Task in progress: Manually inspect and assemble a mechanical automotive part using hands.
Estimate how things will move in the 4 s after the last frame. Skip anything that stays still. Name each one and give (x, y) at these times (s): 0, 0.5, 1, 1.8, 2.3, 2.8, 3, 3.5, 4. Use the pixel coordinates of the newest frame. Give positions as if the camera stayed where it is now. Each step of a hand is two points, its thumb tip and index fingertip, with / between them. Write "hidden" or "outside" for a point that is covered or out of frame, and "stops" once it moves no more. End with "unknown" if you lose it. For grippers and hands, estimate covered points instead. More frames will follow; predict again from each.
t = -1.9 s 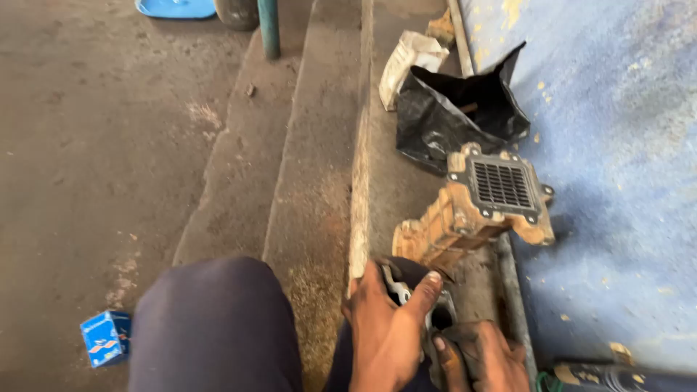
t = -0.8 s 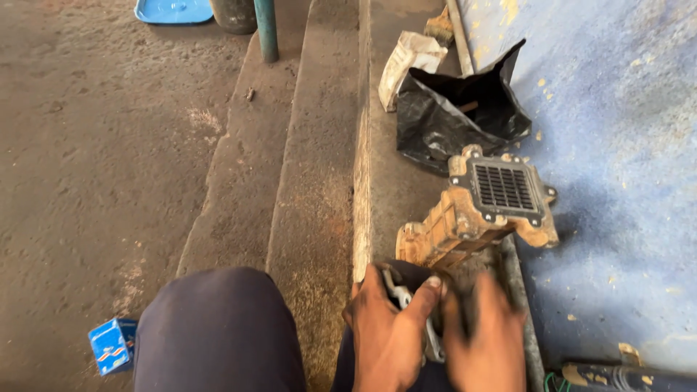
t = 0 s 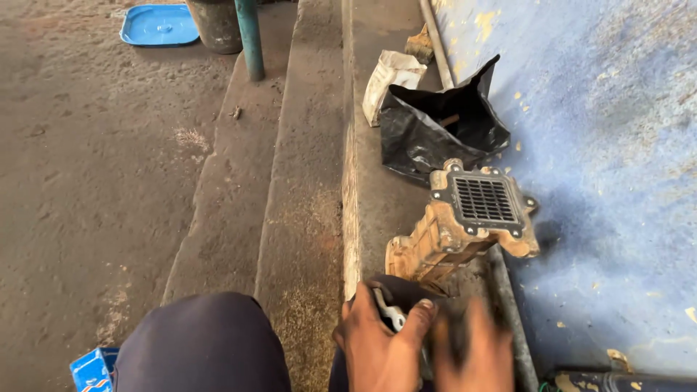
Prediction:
dark folded sandpaper: (455, 332) (447, 330) (456, 318) (450, 334) (459, 324) (455, 328) (454, 320) (444, 344) (457, 362)
left hand: (428, 303)/(383, 288) (421, 305)/(365, 282) (429, 309)/(395, 292) (421, 312)/(381, 289) (422, 318)/(360, 290) (430, 308)/(377, 291) (418, 304)/(356, 281) (419, 308)/(383, 295) (424, 310)/(371, 282)
right hand: (437, 318)/(451, 299) (432, 334)/(461, 298) (441, 310)/(456, 295) (436, 332)/(475, 301) (440, 310)/(471, 292) (441, 322)/(476, 296) (438, 315)/(470, 289) (428, 348)/(450, 317) (441, 354)/(453, 339)

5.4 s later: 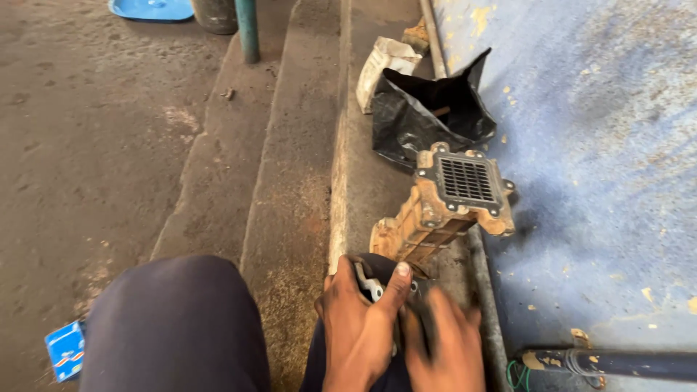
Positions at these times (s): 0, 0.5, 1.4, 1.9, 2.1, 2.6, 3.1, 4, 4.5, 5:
dark folded sandpaper: (421, 319) (411, 304) (416, 315) (425, 301) (431, 293) (440, 302) (434, 296) (442, 302) (446, 300) (446, 293)
right hand: (411, 318)/(423, 298) (403, 309)/(418, 280) (397, 315)/(412, 299) (411, 296)/(435, 270) (413, 278)/(435, 265) (420, 295)/(428, 293) (414, 289)/(429, 279) (422, 295)/(429, 290) (425, 291)/(439, 277) (426, 284)/(447, 270)

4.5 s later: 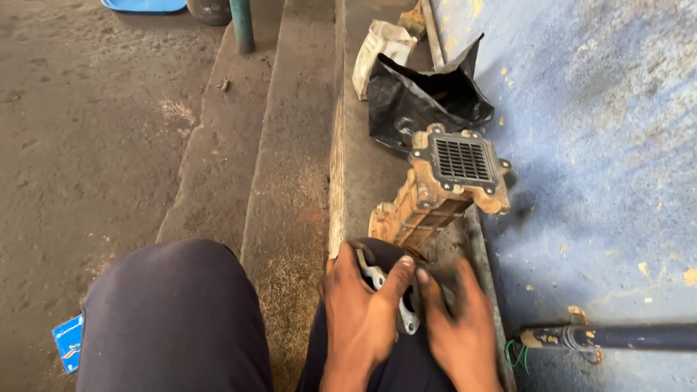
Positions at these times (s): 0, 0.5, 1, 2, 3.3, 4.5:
dark folded sandpaper: (443, 286) (443, 280) (444, 283) (444, 281) (434, 280) (451, 311)
left hand: (407, 264)/(364, 251) (406, 262)/(354, 249) (405, 279)/(368, 259) (406, 283)/(366, 257) (394, 279)/(352, 252) (401, 281)/(368, 261)
right hand: (423, 278)/(437, 265) (424, 272)/(444, 258) (423, 275)/(431, 273) (424, 274)/(434, 271) (413, 274)/(421, 276) (429, 301)/(439, 307)

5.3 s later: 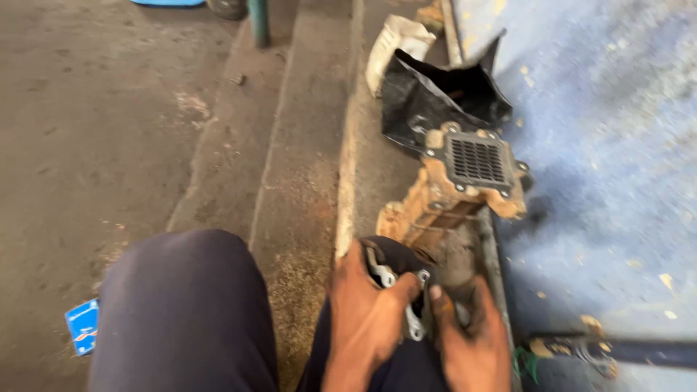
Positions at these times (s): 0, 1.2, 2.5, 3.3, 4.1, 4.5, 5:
dark folded sandpaper: (455, 304) (444, 284) (449, 313) (446, 304) (446, 286) (445, 286) (453, 282)
left hand: (412, 279)/(373, 250) (410, 286)/(378, 259) (407, 286)/(381, 265) (414, 288)/(379, 255) (414, 280)/(380, 263) (414, 280)/(383, 265) (426, 260)/(372, 251)
right hand: (434, 294)/(443, 294) (424, 276)/(438, 265) (429, 307)/(438, 304) (424, 296)/(429, 280) (423, 270)/(426, 276) (424, 270)/(431, 278) (432, 273)/(437, 272)

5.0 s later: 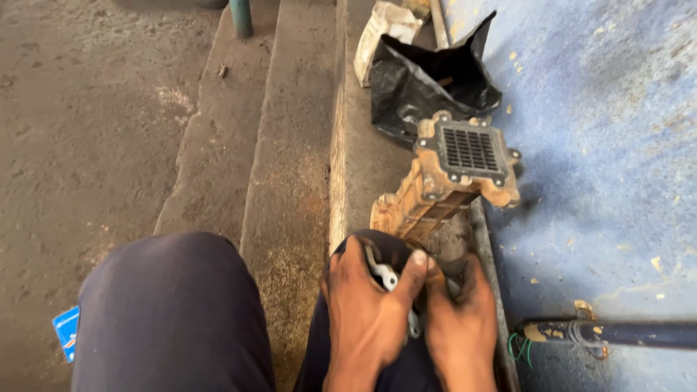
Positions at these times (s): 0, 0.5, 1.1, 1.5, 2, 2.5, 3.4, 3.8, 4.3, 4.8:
dark folded sandpaper: (451, 279) (449, 291) (451, 294) (447, 285) (440, 307) (442, 313) (440, 306) (437, 326) (440, 313) (427, 307)
left hand: (424, 259)/(369, 250) (425, 261)/(370, 251) (425, 268)/(365, 246) (423, 264)/(366, 249) (422, 264)/(367, 246) (425, 263)/(368, 247) (424, 259)/(374, 248) (421, 265)/(375, 250) (418, 271)/(376, 256) (410, 270)/(368, 256)
right hand: (430, 270)/(435, 269) (428, 282)/(429, 272) (429, 282)/(435, 274) (429, 273)/(451, 259) (419, 293)/(423, 301) (420, 305)/(426, 297) (421, 296)/(431, 292) (418, 313)/(426, 302) (420, 308)/(440, 281) (416, 311)/(438, 281)

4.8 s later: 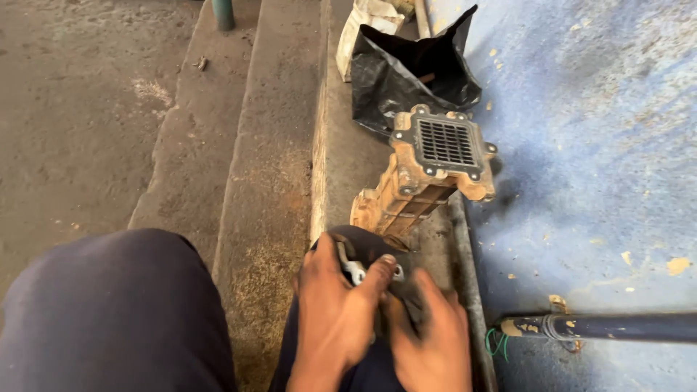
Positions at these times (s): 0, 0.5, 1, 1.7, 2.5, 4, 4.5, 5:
silver flanged metal pipe housing: (368, 282) (367, 280) (369, 280) (380, 286) (377, 285) (382, 288) (378, 288) (376, 286)
dark folded sandpaper: (406, 302) (410, 299) (410, 302) (426, 344) (423, 325) (430, 344) (435, 306) (461, 320)
left hand: (386, 264)/(345, 250) (384, 262)/(345, 248) (384, 265)/(343, 244) (387, 266)/(349, 249) (385, 269)/(344, 246) (393, 273)/(341, 243) (389, 271)/(341, 244) (389, 272)/(332, 240)
right hand: (395, 305)/(417, 275) (391, 293)/(400, 285) (387, 297)/(401, 295) (407, 330)/(417, 340) (404, 311)/(432, 292) (408, 331)/(417, 335) (414, 294)/(427, 309) (445, 303)/(441, 303)

